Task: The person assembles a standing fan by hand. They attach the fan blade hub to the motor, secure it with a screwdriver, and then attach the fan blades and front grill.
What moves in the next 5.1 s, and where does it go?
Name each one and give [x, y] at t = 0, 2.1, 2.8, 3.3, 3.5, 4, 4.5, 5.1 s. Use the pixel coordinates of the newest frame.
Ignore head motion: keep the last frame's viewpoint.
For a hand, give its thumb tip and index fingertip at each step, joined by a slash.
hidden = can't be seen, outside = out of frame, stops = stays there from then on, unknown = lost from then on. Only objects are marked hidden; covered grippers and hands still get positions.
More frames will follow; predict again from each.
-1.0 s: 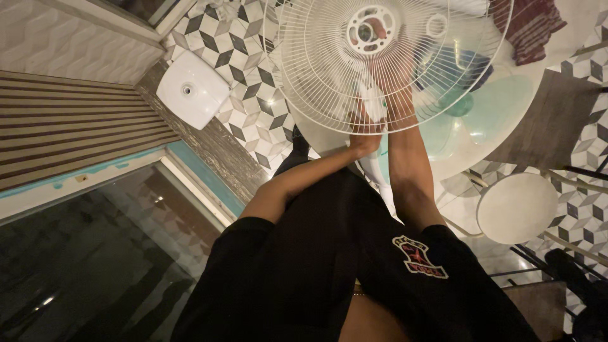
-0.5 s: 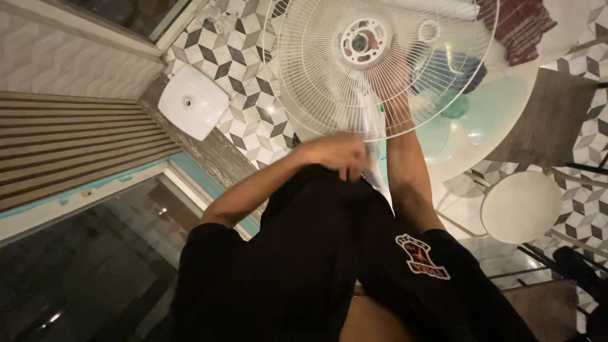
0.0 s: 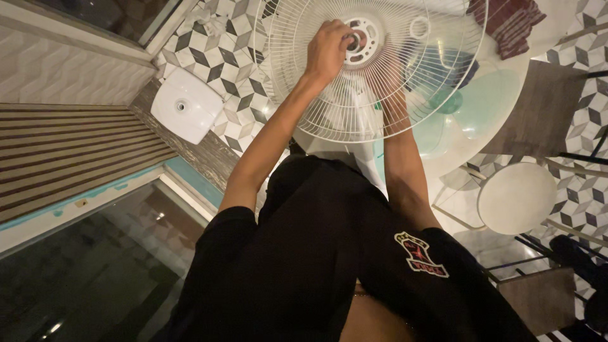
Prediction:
white wire fan grille: [366, 43] [353, 49] [353, 47] [356, 44] [360, 44] [362, 44] stops
right hand: [399, 34]/[371, 20] [350, 47]/[353, 39] [357, 47]/[354, 41] [358, 44]/[358, 38] [361, 40]/[363, 36] [364, 40]/[367, 36] [363, 41]/[365, 33] [360, 53]/[366, 29]

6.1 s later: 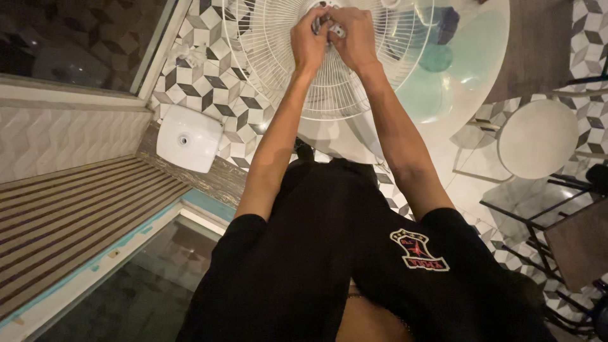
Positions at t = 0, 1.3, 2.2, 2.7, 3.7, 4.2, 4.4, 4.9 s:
white wire fan grille: [328, 21] [321, 30] [315, 29] [314, 35] [317, 51] [321, 51] stops
white fan motor body with teal control panel: [359, 106] [351, 111] [337, 101] [348, 107] [358, 120] stops
translucent teal fan blade: [436, 58] [436, 58] [436, 58] [436, 58] [436, 58] [436, 58] [436, 58] [437, 74]
left hand: [329, 23]/[326, 8] [314, 43]/[314, 18] [311, 42]/[309, 32] [312, 46]/[306, 29] [318, 58]/[313, 43] [321, 62]/[317, 47] stops
right hand: [329, 36]/[329, 13] [319, 23]/[318, 13] [313, 37]/[313, 25] [335, 49]/[341, 31] [420, 106]/[441, 101] [422, 95]/[448, 83] [420, 94]/[449, 80] [417, 88]/[449, 69]

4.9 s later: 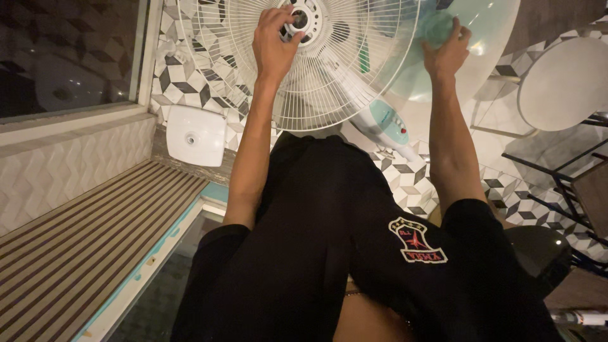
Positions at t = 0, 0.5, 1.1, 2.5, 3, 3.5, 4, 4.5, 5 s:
translucent teal fan blade: [438, 27] [438, 28] [510, 31] [360, 10] [357, 17] [348, 21] [343, 18] [306, 32] [303, 27]
right hand: [422, 43]/[459, 13] [423, 41]/[459, 14] [487, 52]/[539, 23] [376, 38]/[363, 16] [384, 34]/[365, 50] [343, 42]/outside [337, 38]/outside [311, 58]/[307, 6] [305, 50]/[299, 2]

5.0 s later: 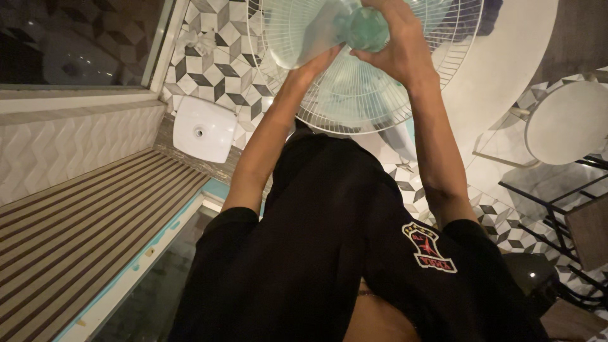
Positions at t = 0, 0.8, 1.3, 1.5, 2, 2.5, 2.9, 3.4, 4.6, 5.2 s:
translucent teal fan blade: [367, 29] [369, 24] [377, 18] [376, 22] [373, 23] [365, 27] [363, 26] [365, 25] [367, 14] [363, 24]
left hand: [349, 36]/[347, 21] [348, 35]/[351, 19] [329, 65]/[334, 27] [293, 73]/[311, 39] [274, 69]/[258, 53] [271, 66]/[269, 51] [272, 64]/[269, 49] [271, 65]/[269, 50] [271, 58]/[257, 34] [257, 2]/outside
right hand: [356, 53]/[366, 5] [360, 49]/outside [365, 40]/outside [363, 42]/outside [363, 43]/outside [357, 51]/[365, 7] [357, 47]/[364, 2] [359, 45]/[367, 2] [363, 42]/[369, 3] [358, 51]/[361, 13]

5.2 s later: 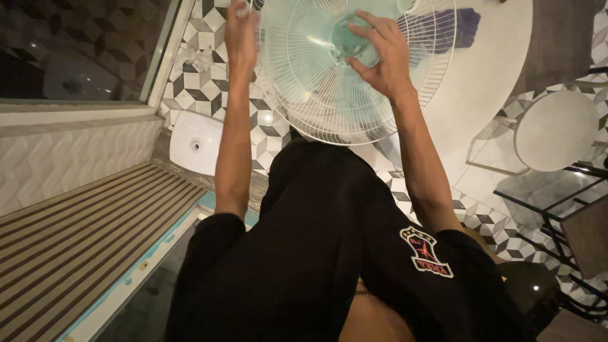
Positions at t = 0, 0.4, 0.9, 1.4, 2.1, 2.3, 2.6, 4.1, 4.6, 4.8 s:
white fan motor body with teal control panel: [384, 123] [384, 123] [378, 114] [371, 117] [380, 118] stops
left hand: [253, 17]/[249, 9] outside outside [251, 5]/[254, 0] [253, 6]/[258, 9] [253, 7]/[258, 10] [253, 6]/[257, 9] [255, 1]/outside [253, 3]/[260, 5] [253, 4]/[260, 8]
right hand: [350, 62]/[352, 27] [359, 58]/[358, 22] [341, 54]/[352, 20] [344, 60]/[358, 23] [350, 69]/[360, 33] [344, 69]/[358, 30] [342, 66]/[359, 32] [347, 66]/[355, 30] [344, 65]/[354, 29] [342, 64]/[355, 25]

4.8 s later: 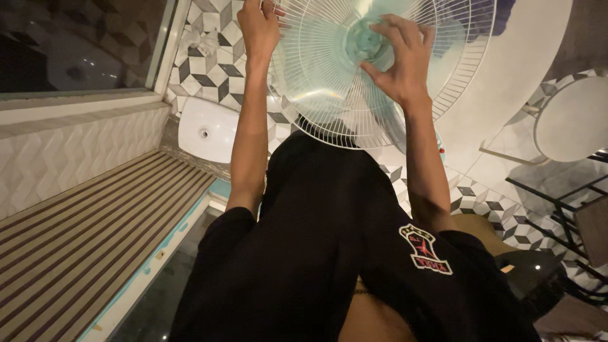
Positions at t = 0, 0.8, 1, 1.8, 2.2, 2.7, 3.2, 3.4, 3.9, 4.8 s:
translucent teal fan blade: [366, 41] [424, 24] [394, 33] [373, 42] [371, 42] [368, 40] [365, 43] [365, 49] [362, 46] [359, 39]
left hand: [268, 1]/[274, 5] outside [271, 1]/[275, 3] outside outside outside outside/[278, 1] outside/[280, 2] outside/[268, 2] [386, 47]/outside
right hand: [361, 67]/[376, 28] [468, 43]/[425, 22] [422, 63]/[391, 35] [384, 63]/[374, 54] [383, 61]/[372, 53] [380, 58]/[378, 60] [356, 72]/[371, 19] [356, 72]/[372, 23] [467, 51]/[504, 44] [451, 100]/[451, 81]

